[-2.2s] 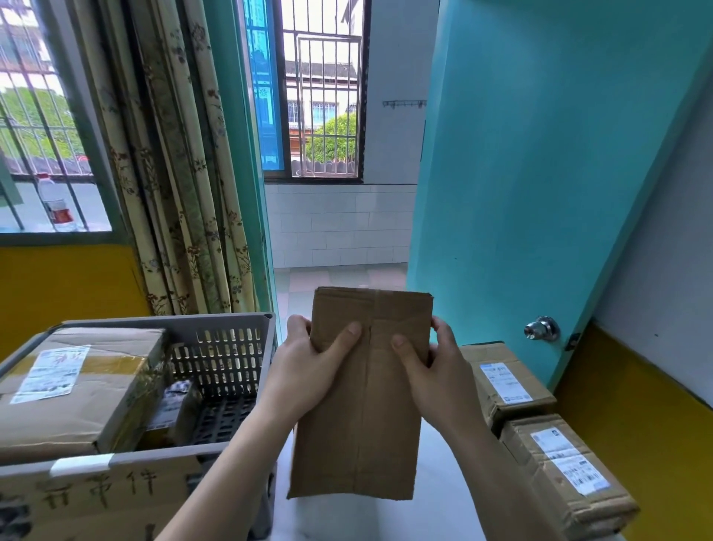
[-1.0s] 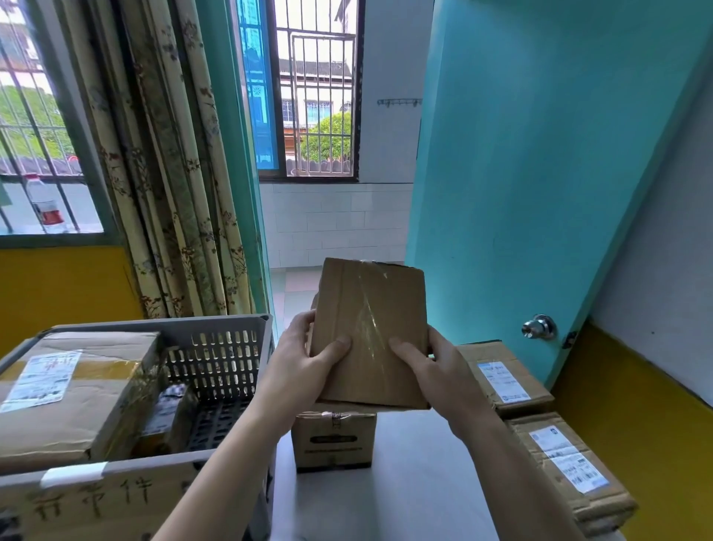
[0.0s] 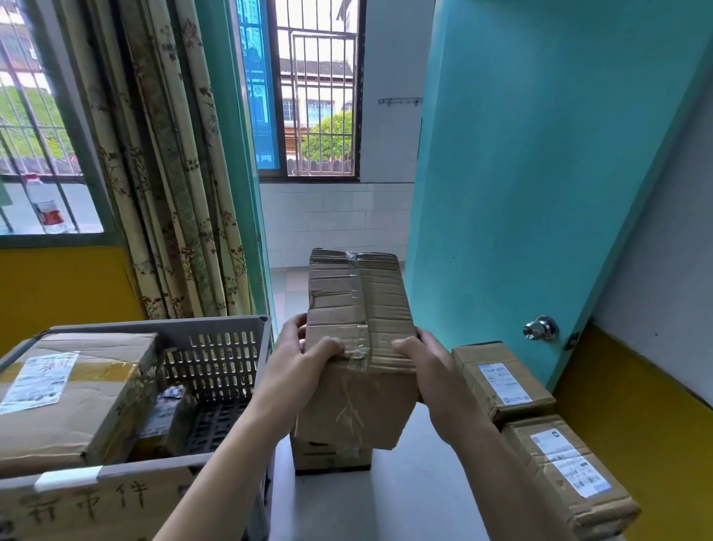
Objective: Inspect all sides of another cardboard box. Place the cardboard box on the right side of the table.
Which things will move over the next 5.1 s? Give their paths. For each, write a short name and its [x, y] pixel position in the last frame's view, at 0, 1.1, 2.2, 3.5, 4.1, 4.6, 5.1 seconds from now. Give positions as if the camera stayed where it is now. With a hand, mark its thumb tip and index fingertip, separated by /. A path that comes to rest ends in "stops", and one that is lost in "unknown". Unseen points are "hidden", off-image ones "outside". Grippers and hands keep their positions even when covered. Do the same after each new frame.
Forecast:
plain cardboard box with torn label: [356, 348] [360, 359] [363, 387] [383, 339] [395, 328] [420, 317] [447, 333]
left hand: [342, 337]/[323, 314] [349, 366]/[328, 324] [349, 342]/[322, 342] [334, 334]/[326, 317] [351, 338]/[341, 311] [393, 335]/[375, 298] [433, 356]/[416, 324]
right hand: [396, 340]/[387, 333] [386, 331]/[390, 340] [405, 313]/[421, 354] [449, 319]/[448, 303] [471, 311]/[460, 327] [463, 338]/[473, 311] [472, 345]/[483, 322]

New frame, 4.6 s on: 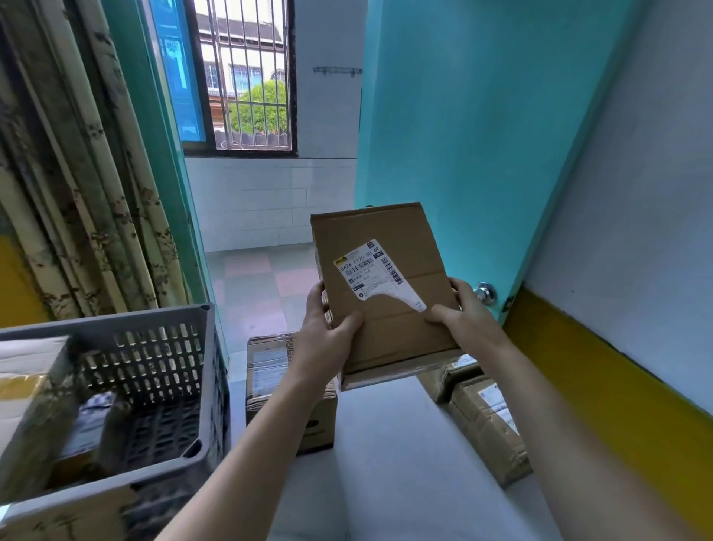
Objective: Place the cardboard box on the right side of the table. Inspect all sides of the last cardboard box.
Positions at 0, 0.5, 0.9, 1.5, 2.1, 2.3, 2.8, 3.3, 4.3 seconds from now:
plain cardboard box with torn label: [382, 292] [405, 303] [398, 325] [394, 343] [398, 347] [399, 346] [408, 347] stops
printed cardboard box with black stripe: [287, 390] [287, 390] [287, 390] [287, 390] [287, 390] [287, 390] [287, 390] [287, 390] [316, 335]
left hand: [356, 312]/[334, 276] [392, 329]/[372, 300] [395, 350]/[369, 323] [390, 367]/[366, 346] [393, 369]/[368, 348] [387, 360]/[358, 342] [325, 345]/[315, 337] [282, 376]/[230, 377] [305, 362]/[268, 339]
right hand: [425, 310]/[431, 282] [427, 315]/[434, 293] [420, 339]/[421, 317] [413, 357]/[417, 334] [412, 357]/[420, 338] [406, 344]/[417, 329] [359, 339]/[368, 323] [312, 376]/[331, 359] [343, 354]/[350, 333]

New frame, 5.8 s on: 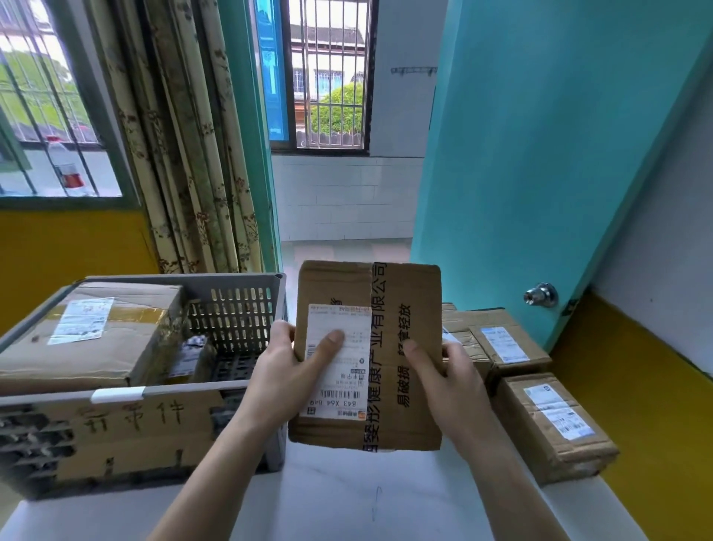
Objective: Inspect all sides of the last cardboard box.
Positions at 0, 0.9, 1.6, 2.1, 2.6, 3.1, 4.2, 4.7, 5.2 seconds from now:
printed cardboard box with black stripe: [367, 355] [367, 370] [359, 358] [361, 324] [358, 321] [360, 336] [375, 318] [372, 324] [379, 339]
left hand: [335, 328]/[308, 334] [340, 322]/[311, 320] [314, 291]/[316, 293] [329, 290]/[303, 288] [332, 299]/[321, 297] [336, 298]/[302, 299] [344, 320]/[319, 305] [346, 304]/[317, 287] [342, 301]/[320, 305]
right hand: [408, 340]/[417, 353] [420, 321]/[407, 340] [400, 319]/[401, 330] [407, 311]/[402, 320] [397, 310]/[402, 317] [401, 303]/[402, 300] [411, 315]/[416, 309] [409, 317]/[416, 302] [419, 297]/[427, 309]

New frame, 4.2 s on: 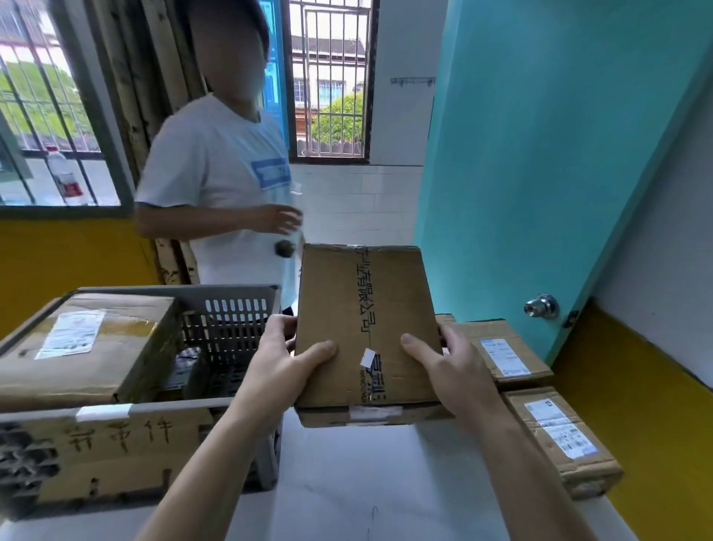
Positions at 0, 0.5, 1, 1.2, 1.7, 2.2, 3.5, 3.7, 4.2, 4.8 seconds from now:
printed cardboard box with black stripe: [368, 335] [364, 342] [371, 358] [370, 360] [361, 363] [364, 345] [362, 350] [366, 346] [364, 332] [361, 320]
left hand: [335, 338]/[310, 321] [336, 321]/[308, 303] [332, 319]/[310, 322] [338, 319]/[306, 304] [318, 300]/[308, 305] [328, 322]/[304, 322] [337, 311]/[303, 310] [339, 326]/[305, 317] [328, 315]/[311, 312] [341, 310]/[311, 303]
right hand: [405, 332]/[410, 325] [402, 334]/[410, 318] [412, 314]/[421, 326] [413, 324]/[425, 319] [405, 328]/[411, 325] [414, 326]/[419, 330] [394, 325]/[406, 321] [409, 305]/[417, 310] [415, 317]/[423, 321] [395, 315]/[416, 316]

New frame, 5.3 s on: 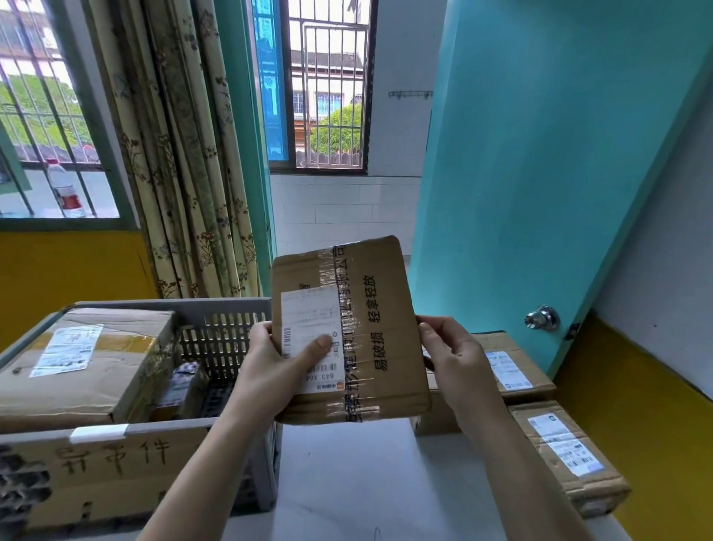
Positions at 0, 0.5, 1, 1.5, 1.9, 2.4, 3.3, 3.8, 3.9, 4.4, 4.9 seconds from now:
printed cardboard box with black stripe: [349, 331] [358, 331] [367, 322] [365, 318] [366, 328] [365, 355] [353, 360] [352, 352] [358, 351] [362, 358] [360, 342]
left hand: [328, 335]/[292, 327] [320, 322]/[302, 289] [343, 317]/[320, 290] [347, 345]/[327, 300] [336, 325]/[315, 317] [318, 298]/[309, 320] [307, 314]/[307, 318] [318, 323]/[289, 306] [316, 324]/[291, 303] [341, 326]/[303, 312] [309, 322]/[297, 301]
right hand: [421, 319]/[409, 321] [415, 323]/[406, 361] [410, 330]/[420, 334] [394, 346]/[412, 313] [407, 326]/[410, 327] [411, 304]/[410, 325] [421, 331]/[408, 328] [416, 331]/[408, 346] [411, 329]/[411, 349] [405, 341]/[421, 341] [422, 334]/[418, 331]

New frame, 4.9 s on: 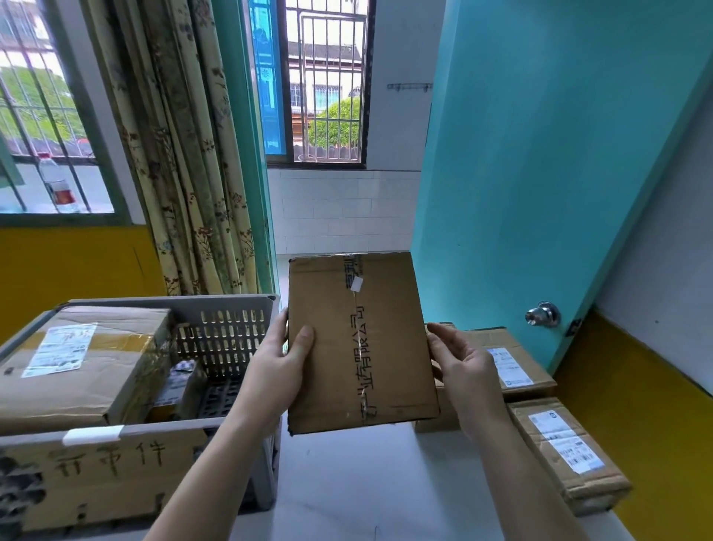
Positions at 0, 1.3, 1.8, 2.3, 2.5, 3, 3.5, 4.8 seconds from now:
printed cardboard box with black stripe: [360, 341] [358, 374] [361, 389] [369, 358] [354, 345] [354, 343] [348, 345] [354, 338]
left hand: [308, 321]/[295, 299] [325, 297]/[306, 337] [324, 311]/[307, 348] [349, 346]/[330, 327] [327, 331]/[314, 314] [327, 345]/[302, 307] [324, 342]/[297, 319] [318, 345]/[305, 319]
right hand: [424, 333]/[419, 330] [417, 318]/[414, 346] [412, 319]/[419, 359] [406, 323]/[409, 330] [394, 344]/[392, 323] [391, 345]/[396, 321] [382, 368]/[388, 320] [409, 348]/[416, 343]

